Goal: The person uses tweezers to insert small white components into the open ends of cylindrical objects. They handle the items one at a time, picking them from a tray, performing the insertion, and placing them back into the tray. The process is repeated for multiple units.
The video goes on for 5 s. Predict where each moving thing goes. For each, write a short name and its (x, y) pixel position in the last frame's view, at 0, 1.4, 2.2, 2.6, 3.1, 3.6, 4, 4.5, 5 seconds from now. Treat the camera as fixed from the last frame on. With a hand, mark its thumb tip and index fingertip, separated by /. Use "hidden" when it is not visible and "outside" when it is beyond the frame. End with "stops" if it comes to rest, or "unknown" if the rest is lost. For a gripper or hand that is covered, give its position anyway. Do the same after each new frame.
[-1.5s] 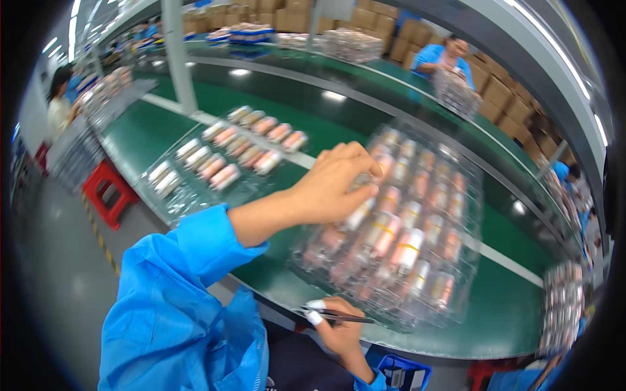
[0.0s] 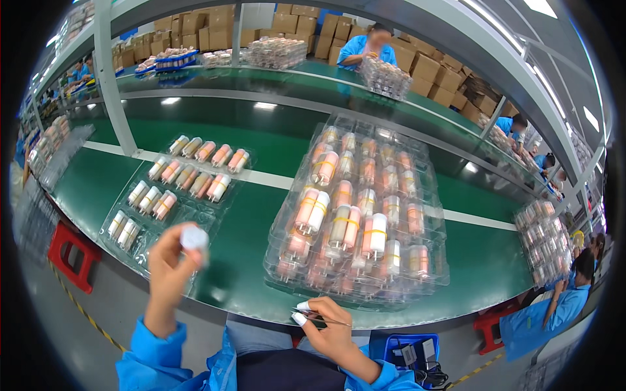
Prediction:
rubber-banded bundle of three cylinders: (193, 244) (294, 327) (292, 327) (293, 326) (296, 331) stops
metal tweezers: (322, 318) (347, 330) stops
left hand: (201, 254)/(196, 230) (304, 340)/(305, 304) (302, 339)/(304, 302) (302, 338)/(304, 303) (303, 341)/(307, 308) (299, 344)/(308, 309) stops
right hand: (297, 316)/(304, 308) (319, 336)/(322, 320) (319, 330)/(322, 319) (317, 331)/(320, 319) (316, 333)/(314, 325) (322, 332)/(324, 318) stops

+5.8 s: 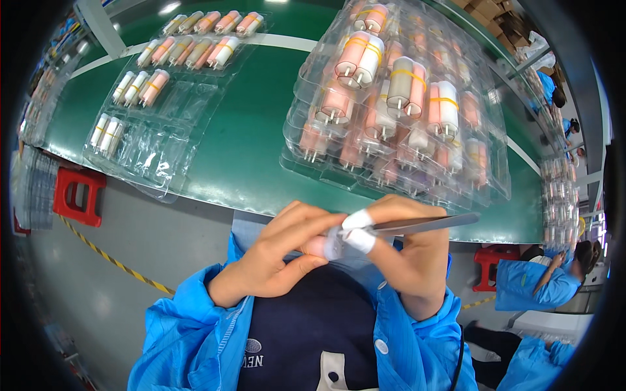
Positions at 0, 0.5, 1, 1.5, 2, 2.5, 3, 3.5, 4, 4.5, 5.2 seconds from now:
rubber-banded bundle of three cylinders: (320, 244) (319, 230) (324, 225) (323, 226) (323, 224) (326, 228) (321, 223) stops
metal tweezers: (411, 226) (409, 234) (409, 244) (406, 238) (405, 239) (412, 229) (411, 231) (408, 236) (406, 233) stops
left hand: (327, 264)/(345, 219) (332, 261)/(335, 203) (333, 245)/(332, 205) (330, 241)/(331, 206) (328, 238)/(332, 204) (325, 240)/(340, 210) (329, 242)/(328, 201) (329, 242)/(322, 210) stops
right hand: (363, 232)/(359, 221) (367, 240)/(377, 217) (365, 242)/(372, 220) (362, 236)/(367, 216) (362, 234)/(367, 219) (360, 230)/(362, 220) (377, 230)/(380, 214) (367, 232)/(375, 212) (361, 230)/(368, 211) (360, 228)/(365, 211) (358, 225)/(363, 211)

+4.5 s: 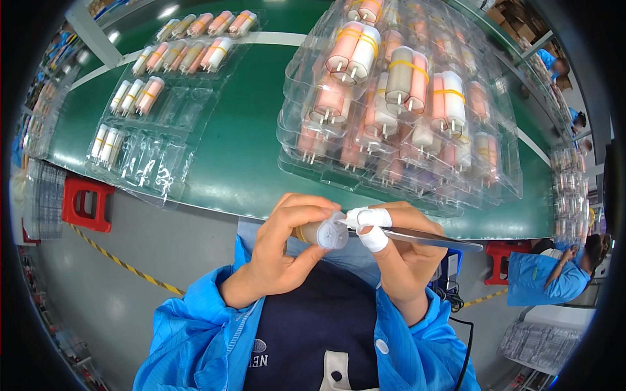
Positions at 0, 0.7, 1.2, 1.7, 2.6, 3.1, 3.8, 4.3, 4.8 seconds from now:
metal tweezers: (410, 236) (410, 236) (407, 222) (408, 230) (405, 243) (404, 236) (407, 228) stops
left hand: (326, 242)/(322, 213) (328, 243)/(325, 213) (321, 246)/(332, 224) (326, 252)/(326, 198) (334, 244)/(328, 210) stops

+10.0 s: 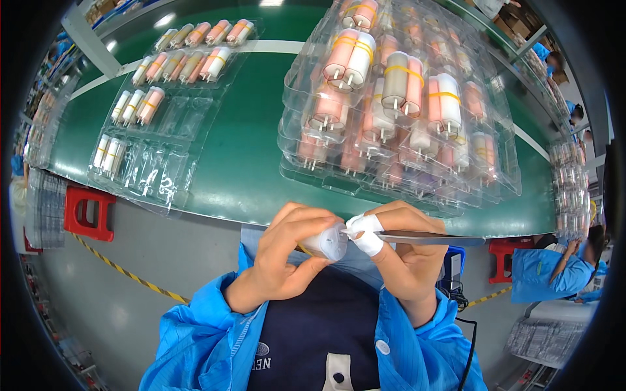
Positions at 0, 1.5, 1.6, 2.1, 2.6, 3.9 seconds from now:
metal tweezers: (413, 238) (407, 236) (407, 238) (409, 235) (417, 234) (421, 253)
left hand: (332, 255)/(333, 220) (335, 256)/(307, 214) (337, 257)/(306, 219) (340, 259)/(313, 217) (338, 250)/(315, 204) (337, 254)/(320, 206)
right hand: (361, 236)/(362, 226) (363, 245)/(368, 224) (364, 246)/(369, 225) (368, 243)/(374, 224) (384, 241)/(389, 223) (375, 255)/(388, 232)

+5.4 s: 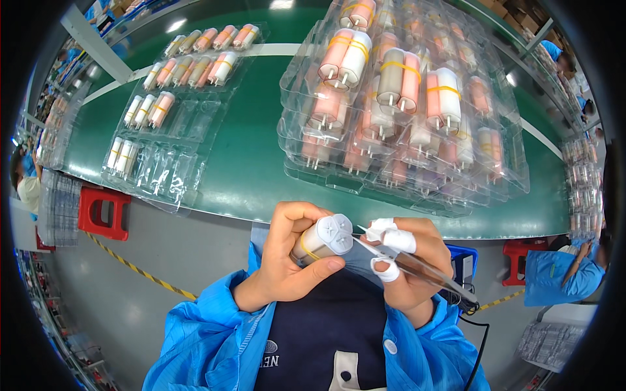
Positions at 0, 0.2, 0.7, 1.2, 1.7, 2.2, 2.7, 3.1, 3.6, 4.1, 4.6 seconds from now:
rubber-banded bundle of three cylinders: (322, 240) (321, 240) (284, 215) (401, 2) (406, 21) stops
metal tweezers: (417, 267) (434, 254) (526, 232) (511, 206) (516, 252) (430, 226) (385, 221) (383, 229) (373, 233) (359, 243) (382, 230)
left hand: (342, 264)/(323, 216) (342, 264)/(323, 215) (305, 244)/(274, 168) (405, 34)/outside (453, 124)/(462, 71) (386, 277)/(401, 251) (364, 268)/(370, 239) (343, 252)/(355, 234) (338, 241)/(339, 238) (340, 238)/(341, 233) (342, 247)/(347, 240)
right hand: (369, 258)/(384, 233) (403, 252)/(415, 228) (519, 210)/(523, 202) (497, 190)/(499, 185) (508, 227)/(508, 223) (384, 246)/(391, 237) (346, 244)/(357, 247) (351, 237)/(357, 249) (342, 246)/(352, 257) (350, 273)/(344, 278) (352, 237)/(356, 246)

